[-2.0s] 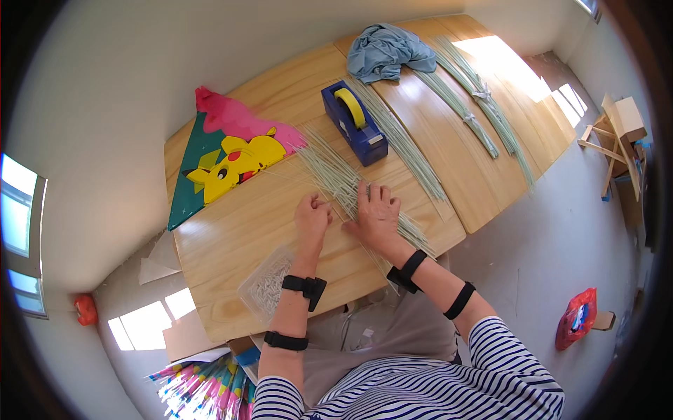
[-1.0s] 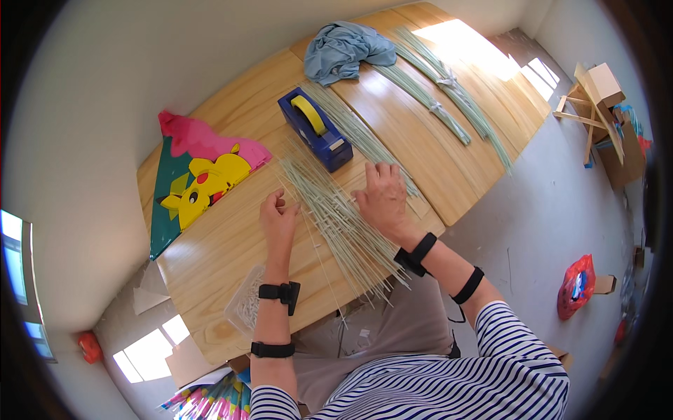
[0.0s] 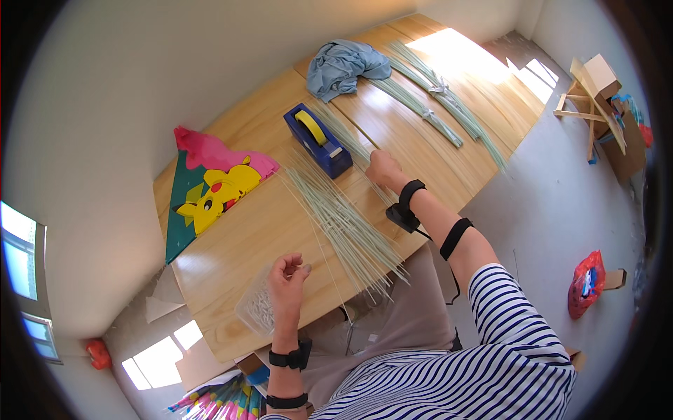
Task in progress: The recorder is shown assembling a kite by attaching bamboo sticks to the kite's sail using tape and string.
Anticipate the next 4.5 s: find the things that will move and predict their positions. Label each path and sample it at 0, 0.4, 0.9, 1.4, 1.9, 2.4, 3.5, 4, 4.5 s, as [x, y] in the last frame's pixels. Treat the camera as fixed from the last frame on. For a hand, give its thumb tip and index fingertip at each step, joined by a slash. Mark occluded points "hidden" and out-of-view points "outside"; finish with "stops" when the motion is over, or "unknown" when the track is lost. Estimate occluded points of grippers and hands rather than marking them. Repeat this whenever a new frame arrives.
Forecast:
bundle of long pale green sticks: [364, 160] [360, 163] [374, 161] [375, 165] [392, 170] [319, 221] [313, 230] [323, 161] [346, 179]
left hand: [308, 269]/[300, 258] [309, 273]/[304, 262] [308, 274]/[303, 263] [309, 276]/[304, 266] [329, 254]/[321, 240] [275, 182]/[293, 187] [255, 183]/[277, 173] [364, 138]/[364, 166] [397, 160]/[385, 182]
right hand: [372, 172]/[375, 167] [364, 177]/[369, 170] [381, 178]/[380, 175] [378, 175]/[380, 171] [392, 187]/[401, 190] [356, 251]/[366, 236] [395, 244]/[395, 241] [363, 215]/[368, 197] [369, 209]/[375, 202]

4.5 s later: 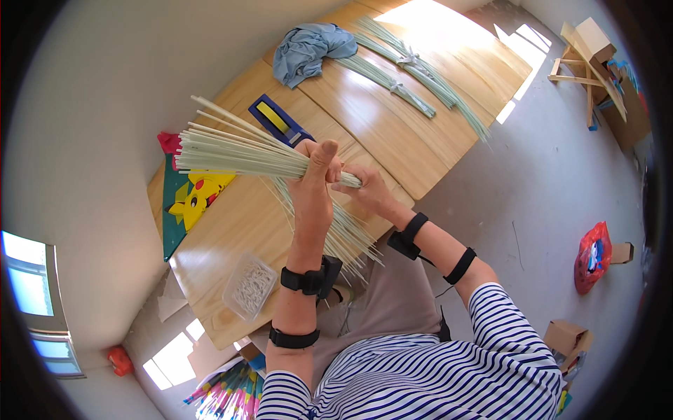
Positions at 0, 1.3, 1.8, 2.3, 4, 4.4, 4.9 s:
bundle of long pale green sticks: [294, 165] [306, 175] [292, 203] [298, 260] [276, 277] [271, 277] [267, 271]
left hand: [329, 141]/[322, 165] [273, 136]/[286, 153] [266, 230]/[263, 226] [309, 287]/[302, 252] [282, 287]/[289, 301] [268, 276]/[288, 293] [265, 275]/[283, 289]
right hand: [333, 191]/[340, 183] [360, 210]/[376, 206] [347, 223]/[360, 215] [348, 256]/[359, 238] [403, 179]/[404, 175] [389, 210]/[390, 205] [383, 181]/[381, 181]

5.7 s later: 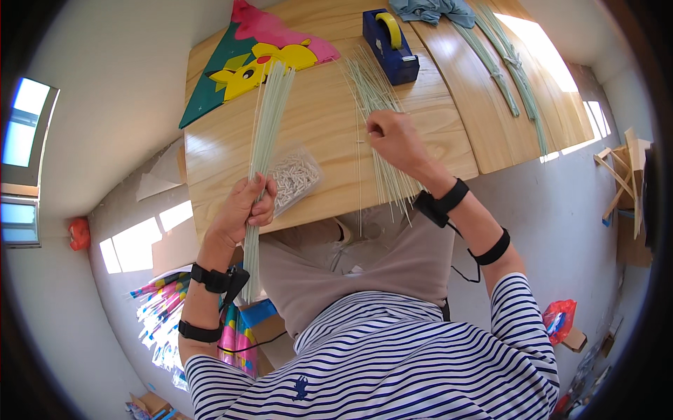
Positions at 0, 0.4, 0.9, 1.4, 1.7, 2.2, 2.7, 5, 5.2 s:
bundle of long pale green sticks: [258, 173] [239, 189] [248, 187] [242, 196] [223, 202] [260, 160] [324, 134] [469, 104] [466, 99]
clear plastic box of white connectors: [289, 180] [289, 180] [289, 180] [280, 183] [285, 179] [490, 115] [516, 103] [506, 93] [506, 93]
left hand: [257, 170]/[273, 194] [237, 191]/[251, 211] [248, 186]/[261, 206] [242, 195]/[252, 214] [228, 200]/[240, 216] [265, 163]/[273, 184] [334, 129]/[336, 155] [348, 147]/[350, 151] [340, 157]/[342, 161]
right hand: [377, 132]/[376, 131] [318, 152]/[315, 150] [438, 142]/[439, 141] [310, 154]/[312, 153] [320, 159]/[328, 158] [503, 140]/[500, 148] [516, 122]/[514, 130] [480, 142]/[485, 136] [479, 138]/[487, 124]

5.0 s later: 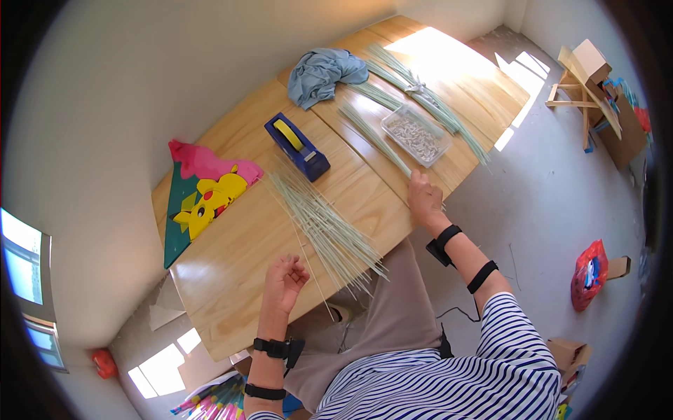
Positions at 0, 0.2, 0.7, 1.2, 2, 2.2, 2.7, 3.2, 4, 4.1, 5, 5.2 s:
pile of thin pale green sticks with white connectors: [320, 222] [320, 222] [320, 222] [320, 222] [320, 222] [320, 222] [322, 182] [311, 167] [314, 161] stops
bundle of long pale green sticks: [391, 154] [387, 150] [388, 145] [388, 139] stops
blue tape dispenser with yellow tape: [297, 146] [297, 146] [297, 146] [294, 143] [341, 154] stops
left hand: [290, 256]/[294, 257] [288, 265]/[292, 267] [279, 279]/[282, 280] [272, 287]/[274, 286] [300, 275]/[297, 265] [316, 257]/[311, 246] [329, 197]/[324, 196] [305, 205]/[290, 193] [241, 212]/[226, 198] [229, 214]/[217, 201] [220, 205]/[214, 203] [205, 208]/[200, 209]
right hand: [415, 184]/[416, 177] [413, 181]/[414, 164] [401, 172]/[415, 155] [308, 175]/[327, 139] [356, 186]/[375, 145] [345, 253]/[360, 205] [351, 230]/[347, 206] [336, 204]/[334, 186] [334, 204]/[330, 183] [327, 210]/[322, 191] [310, 228]/[304, 215] [306, 232]/[300, 219]

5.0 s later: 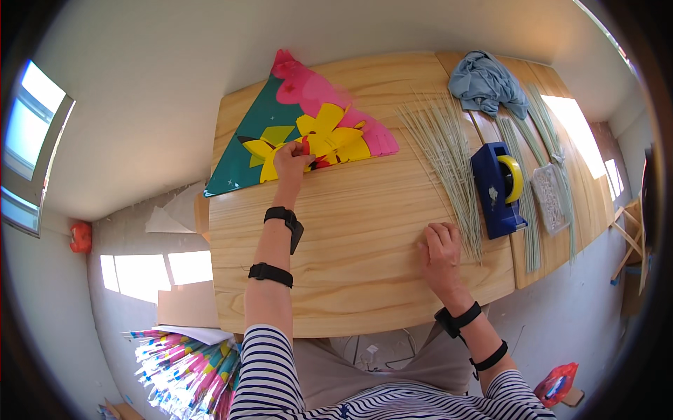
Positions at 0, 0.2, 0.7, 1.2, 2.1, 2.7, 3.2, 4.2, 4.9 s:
green and pink Pikachu kite sail: [294, 134] [296, 135] [327, 264] [349, 291] [351, 268] [354, 281] [353, 274] [366, 304] [367, 309]
left hand: [312, 154]/[307, 148] [294, 149]/[287, 148] [380, 306]/[381, 303] [310, 285]/[284, 265] [352, 346]/[346, 338] [256, 284]/[230, 268] [253, 286]/[244, 279] [320, 305]/[316, 299] [291, 283]/[284, 285]
right hand: [425, 246]/[428, 229] [420, 248]/[422, 233] [410, 284]/[406, 266] [423, 294]/[420, 280] [370, 312]/[376, 277] [394, 321]/[387, 289] [396, 323]/[385, 294] [312, 324]/[311, 288] [347, 290]/[344, 286]

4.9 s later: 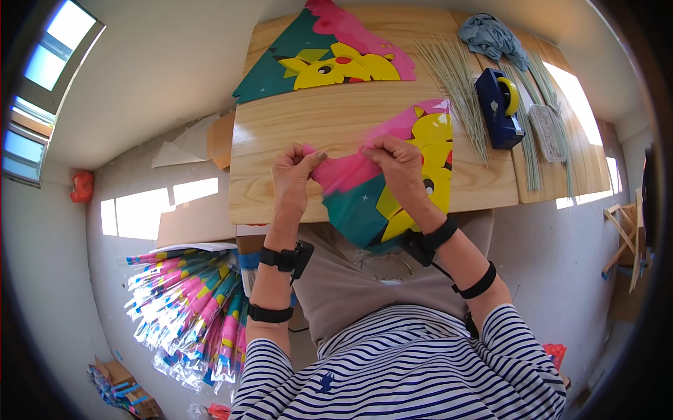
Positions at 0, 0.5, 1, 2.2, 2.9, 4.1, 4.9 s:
green and pink Pikachu kite sail: [387, 181] [385, 201] [375, 189] [350, 165] [347, 188] [366, 191] [359, 191]
left hand: [318, 148]/[310, 152] [210, 120]/[206, 130] [232, 118]/[220, 108] [367, 254]/[373, 240] [358, 232]/[351, 194] [369, 245]/[356, 204] [344, 245]/[331, 199]
right hand: [371, 152]/[368, 148] [547, 235]/[545, 234] [512, 229]/[522, 215] [417, 253]/[416, 224] [389, 227]/[396, 196] [365, 234]/[372, 194] [363, 235]/[366, 193]

